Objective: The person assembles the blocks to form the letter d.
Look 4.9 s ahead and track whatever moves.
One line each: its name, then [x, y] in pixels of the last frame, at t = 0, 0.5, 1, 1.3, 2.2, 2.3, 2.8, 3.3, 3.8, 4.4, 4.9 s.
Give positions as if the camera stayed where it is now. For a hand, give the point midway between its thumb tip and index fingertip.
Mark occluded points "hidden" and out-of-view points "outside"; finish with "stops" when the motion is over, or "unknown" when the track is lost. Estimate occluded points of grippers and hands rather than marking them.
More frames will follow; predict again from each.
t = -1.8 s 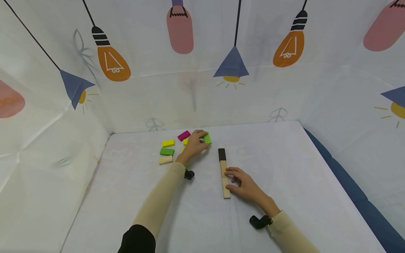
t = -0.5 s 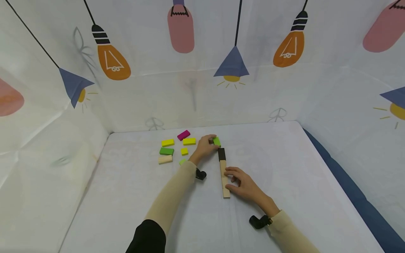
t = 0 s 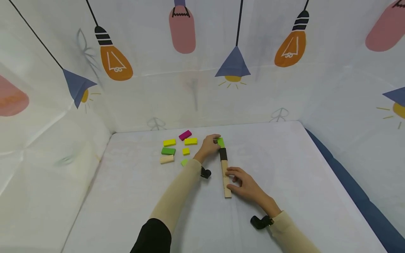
left hand: [221, 142] [223, 142] [224, 143] [224, 143] [219, 141] [216, 140] [203, 138] [188, 142] [175, 140] [167, 140] [169, 143]

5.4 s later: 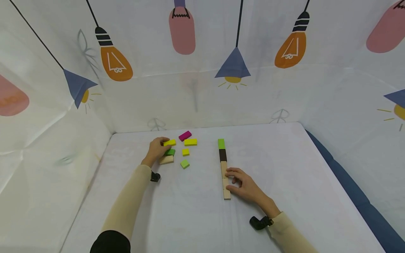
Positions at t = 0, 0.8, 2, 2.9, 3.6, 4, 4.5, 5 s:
yellow rectangular block: [170, 143] [171, 141] [198, 152] [211, 159] [213, 161] stops
left hand: [169, 144] [171, 142] [199, 154] [212, 161] [215, 162] stops

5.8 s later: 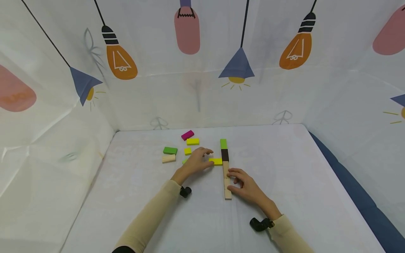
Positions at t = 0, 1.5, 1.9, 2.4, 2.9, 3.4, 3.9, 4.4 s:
plain wooden block: [169, 159] [169, 159] [170, 158] [171, 160] [172, 160] [171, 160] [172, 160] [179, 161]
left hand: [214, 159] [171, 155] [164, 157] [166, 159] [170, 161] [170, 161] [170, 162] [178, 163]

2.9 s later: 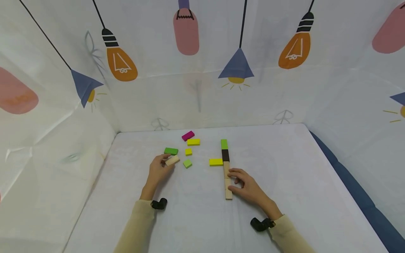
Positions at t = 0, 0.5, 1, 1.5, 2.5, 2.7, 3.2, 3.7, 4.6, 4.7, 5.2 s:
plain wooden block: [172, 160] [172, 160] [172, 160] [180, 161] [193, 161] [194, 159] [201, 164] stops
left hand: [171, 161] [171, 162] [171, 162] [179, 163] [193, 163] [194, 161] [200, 166] [202, 166] [203, 165] [202, 162] [197, 151]

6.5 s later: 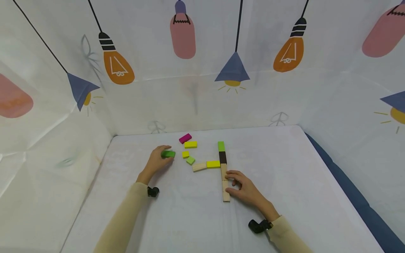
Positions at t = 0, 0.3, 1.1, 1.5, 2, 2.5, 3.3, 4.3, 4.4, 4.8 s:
darker green rectangular block: [168, 154] [169, 154] [169, 154] [169, 155] [169, 157] [170, 159] [173, 165] [183, 170] [184, 171] [186, 172]
left hand: [171, 154] [171, 154] [169, 155] [170, 156] [170, 158] [170, 160] [174, 167] [185, 172] [186, 173] [187, 174]

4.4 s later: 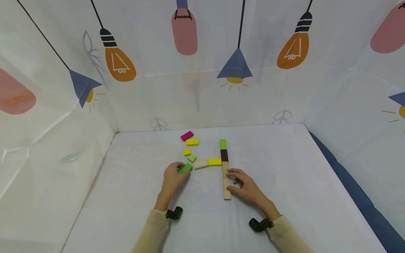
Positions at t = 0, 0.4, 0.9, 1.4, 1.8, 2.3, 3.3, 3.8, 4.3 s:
left hand: [187, 170] [188, 172] [189, 173] [188, 172] [189, 172] [189, 172] [189, 168] [186, 157] [181, 144]

